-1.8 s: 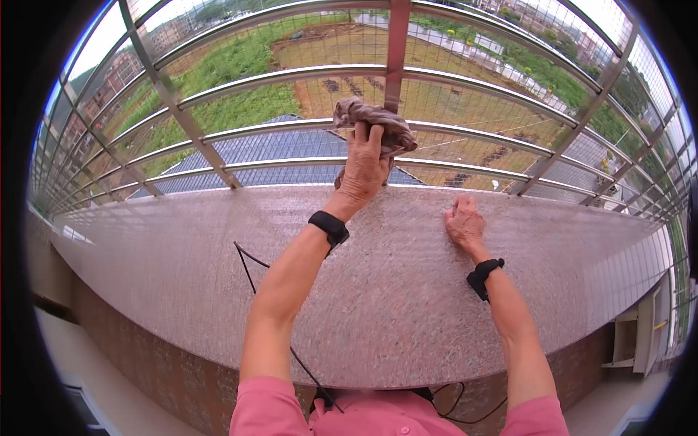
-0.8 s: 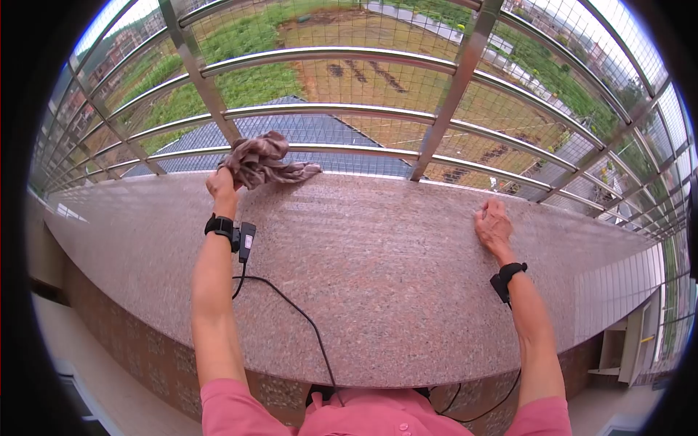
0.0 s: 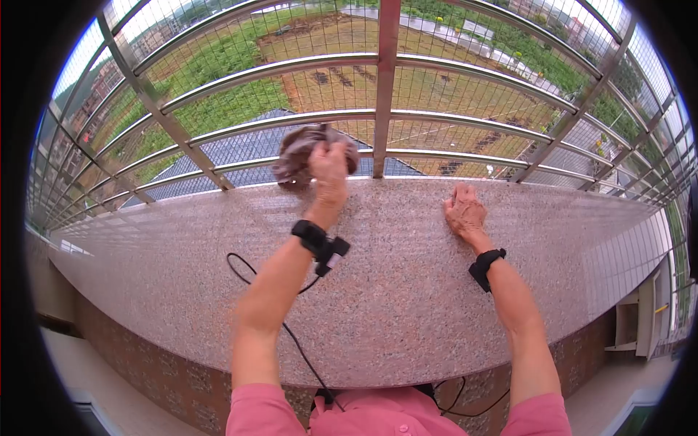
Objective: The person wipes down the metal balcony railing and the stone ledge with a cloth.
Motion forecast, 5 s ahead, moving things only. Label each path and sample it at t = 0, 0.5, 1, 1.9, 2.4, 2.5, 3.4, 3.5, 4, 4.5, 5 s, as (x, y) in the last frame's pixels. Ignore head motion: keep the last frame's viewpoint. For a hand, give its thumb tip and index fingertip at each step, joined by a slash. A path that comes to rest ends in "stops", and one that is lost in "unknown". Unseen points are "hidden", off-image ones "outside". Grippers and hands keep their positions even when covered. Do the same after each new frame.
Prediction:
brown checked cloth: (305, 155) (342, 155) (210, 174) (276, 182) (352, 187) (353, 195) (388, 202) (362, 193) (226, 195) (284, 179) (350, 186)
left hand: (340, 137)/(341, 138) (323, 132)/(330, 133) (179, 163)/(184, 155) (275, 165)/(274, 165) (377, 187)/(375, 186) (360, 193)/(357, 191) (358, 195)/(364, 190) (328, 185)/(333, 179) (203, 198)/(204, 196) (292, 178)/(287, 174) (337, 180)/(334, 177)

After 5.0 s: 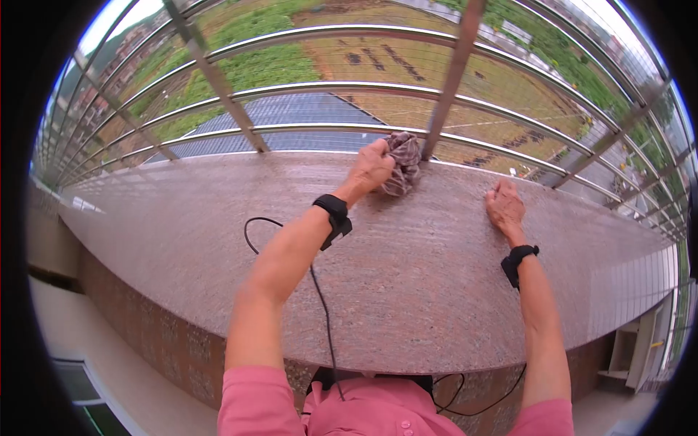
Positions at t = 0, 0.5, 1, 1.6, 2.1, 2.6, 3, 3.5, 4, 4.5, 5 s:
brown checked cloth: (400, 163) (234, 170) (235, 142) (255, 99) (253, 122) (242, 149) outside (166, 13) (199, 58) (229, 108) (255, 158)
left hand: (387, 155)/(384, 152) (203, 159)/(203, 160) (231, 134)/(231, 130) (220, 88)/(218, 81) (246, 129)/(248, 112) (217, 143)/(219, 139) unknown

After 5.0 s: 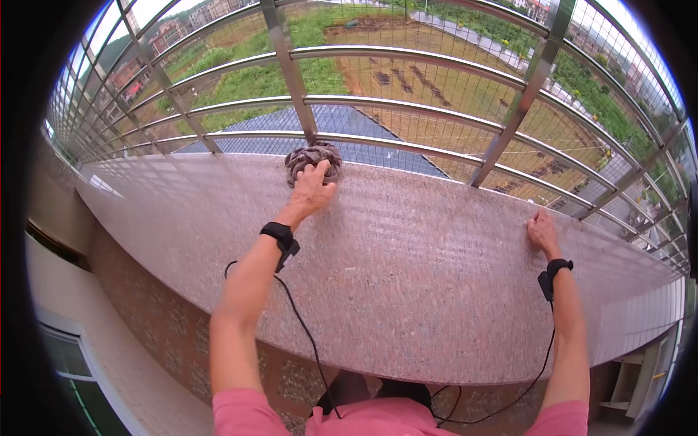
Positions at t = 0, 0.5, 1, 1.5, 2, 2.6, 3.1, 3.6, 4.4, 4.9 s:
brown checked cloth: (313, 163) (314, 166) (314, 166) (314, 166) (304, 167) (313, 149) (236, 143) (208, 151) (303, 131) (269, 128)
left hand: (329, 182)/(323, 163) (221, 232)/(222, 225) (156, 238)/(158, 232) (170, 236)/(165, 221) (148, 242)/(144, 230) (152, 245)/(147, 234) stops
right hand: (531, 218)/(537, 214) (475, 207)/(486, 190) (362, 216)/(387, 195) (358, 191)/(376, 181) (296, 173)/(294, 148) (297, 131)/(314, 128) (218, 126)/(233, 124) (208, 135)/(218, 136) (289, 107)/(310, 115) (248, 114)/(260, 113)

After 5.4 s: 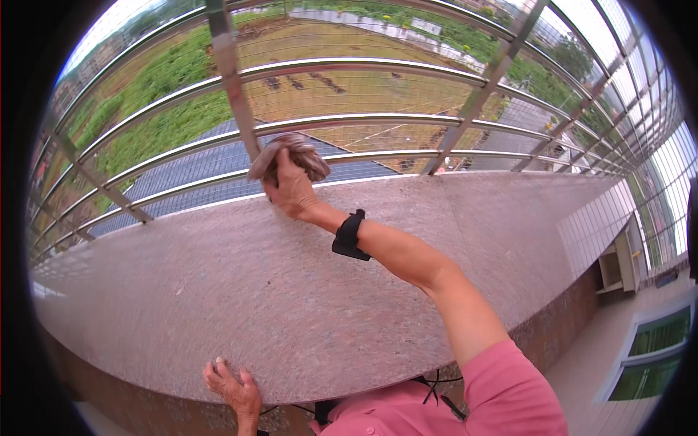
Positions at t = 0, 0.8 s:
brown checked cloth: (290, 158) (406, 176)
right hand: (265, 179)/(274, 156) (415, 177)/(417, 175)

